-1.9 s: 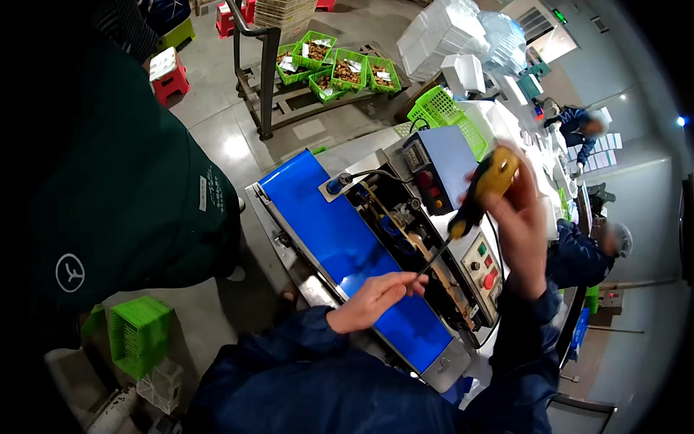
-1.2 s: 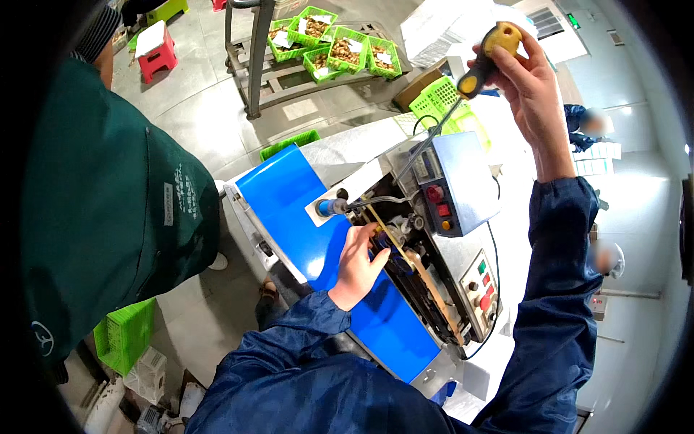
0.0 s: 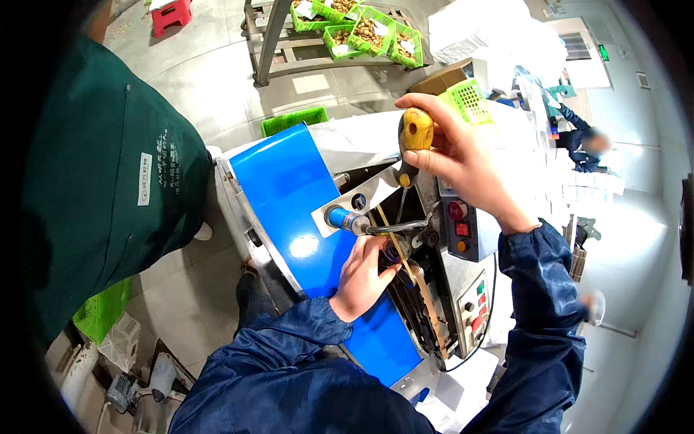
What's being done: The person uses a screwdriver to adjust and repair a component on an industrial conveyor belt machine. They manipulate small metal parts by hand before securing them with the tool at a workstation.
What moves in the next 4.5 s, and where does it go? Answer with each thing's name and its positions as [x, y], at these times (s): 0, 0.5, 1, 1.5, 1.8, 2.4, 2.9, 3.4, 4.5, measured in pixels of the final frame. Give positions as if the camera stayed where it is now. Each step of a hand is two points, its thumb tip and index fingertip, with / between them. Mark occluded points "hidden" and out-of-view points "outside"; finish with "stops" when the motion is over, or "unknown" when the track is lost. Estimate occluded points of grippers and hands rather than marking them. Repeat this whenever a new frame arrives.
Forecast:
yellow and black screwdriver: [409, 168] [429, 123] [393, 51] [360, 152] [354, 136] [359, 164] [348, 140] [363, 161] [379, 140]
right hand: [409, 155]/[404, 101] [428, 92]/[432, 41] outside [330, 130]/[317, 98] [334, 106]/[325, 74] [331, 149]/[317, 113] [336, 150]/[323, 116] [338, 145]/[328, 117] [361, 126]/[362, 102]

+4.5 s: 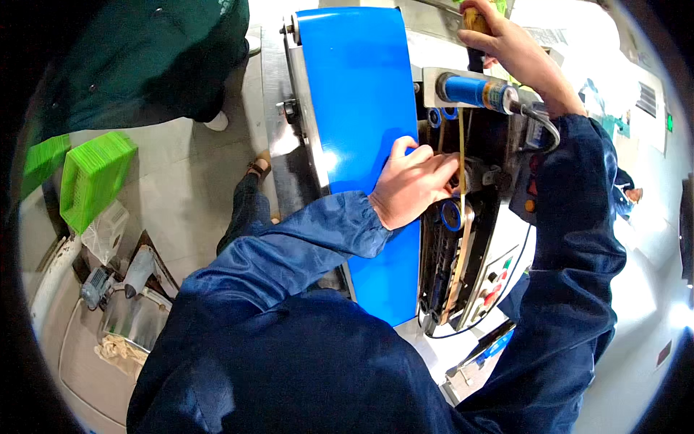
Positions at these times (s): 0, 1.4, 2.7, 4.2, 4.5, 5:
yellow and black screwdriver: [476, 56] [487, 58] [486, 67] [489, 77] [494, 76] [489, 70]
left hand: [454, 193]/[457, 164] [448, 195]/[460, 163] [455, 197]/[461, 155] [437, 200]/[447, 169] [444, 198]/[456, 167] [455, 201]/[460, 162]
right hand: [465, 32]/[470, 14] [477, 32]/[479, 10] [472, 40]/[470, 14] [475, 47]/[477, 15] [487, 48]/[491, 20] [480, 39]/[480, 14]

